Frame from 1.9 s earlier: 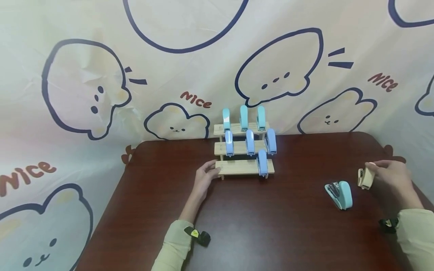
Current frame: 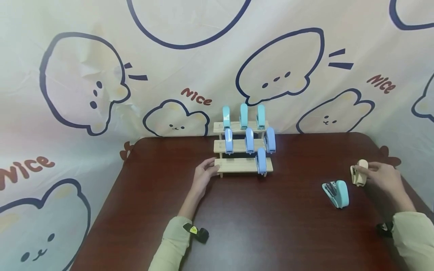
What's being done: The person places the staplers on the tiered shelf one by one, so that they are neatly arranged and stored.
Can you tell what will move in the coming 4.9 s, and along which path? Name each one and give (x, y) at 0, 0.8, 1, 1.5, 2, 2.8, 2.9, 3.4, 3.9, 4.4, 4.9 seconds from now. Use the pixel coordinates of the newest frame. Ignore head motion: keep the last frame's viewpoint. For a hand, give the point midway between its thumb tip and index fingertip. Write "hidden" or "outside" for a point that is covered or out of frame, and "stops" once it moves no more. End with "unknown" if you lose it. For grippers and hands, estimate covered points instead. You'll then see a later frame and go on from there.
cream stapler: (359, 174) (353, 164) (349, 160) (333, 152) (323, 148) (304, 144) (301, 144) (286, 146) (267, 150) (253, 157) (245, 162)
right hand: (360, 167) (355, 158) (350, 154) (334, 145) (323, 141) (304, 136) (301, 135) (287, 135) (267, 140) (249, 146) (241, 153)

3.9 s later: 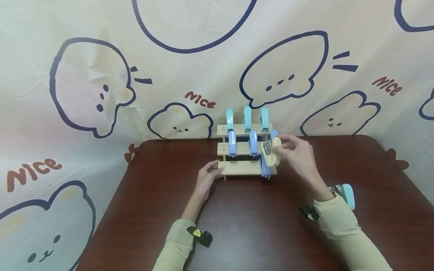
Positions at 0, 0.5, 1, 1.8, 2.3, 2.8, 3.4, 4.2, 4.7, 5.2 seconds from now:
cream stapler: (271, 153) (256, 159) (249, 164) stops
right hand: (271, 142) (253, 149) (244, 156) (240, 158) (239, 157) (239, 155) (240, 155) (288, 147) (323, 153) (334, 167)

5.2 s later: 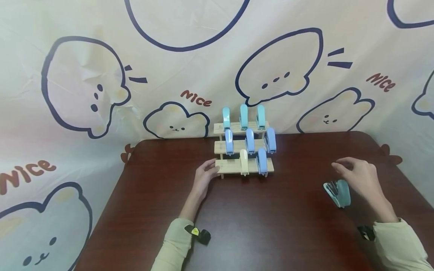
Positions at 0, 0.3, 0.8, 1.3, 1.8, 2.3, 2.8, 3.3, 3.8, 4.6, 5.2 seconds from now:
teal stapler: (338, 193) (338, 193) (338, 193) (320, 179) (306, 171) (307, 170) (306, 169) (307, 169) (308, 166) (294, 142) (275, 142)
right hand: (330, 164) (332, 170) (327, 185) (310, 170) (298, 163) (300, 164) (300, 162) (300, 162) (303, 157) (294, 133) (280, 130)

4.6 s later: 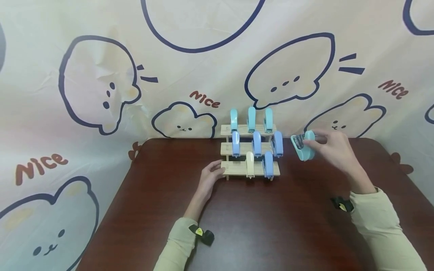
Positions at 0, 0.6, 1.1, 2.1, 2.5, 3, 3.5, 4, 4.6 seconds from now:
teal stapler: (304, 146) (288, 145) (276, 145) (249, 154) (241, 158) (236, 162) (233, 164) (232, 166) (231, 167)
right hand: (302, 137) (288, 133) (274, 134) (247, 145) (239, 149) (231, 153) (226, 157) (226, 162) (225, 163)

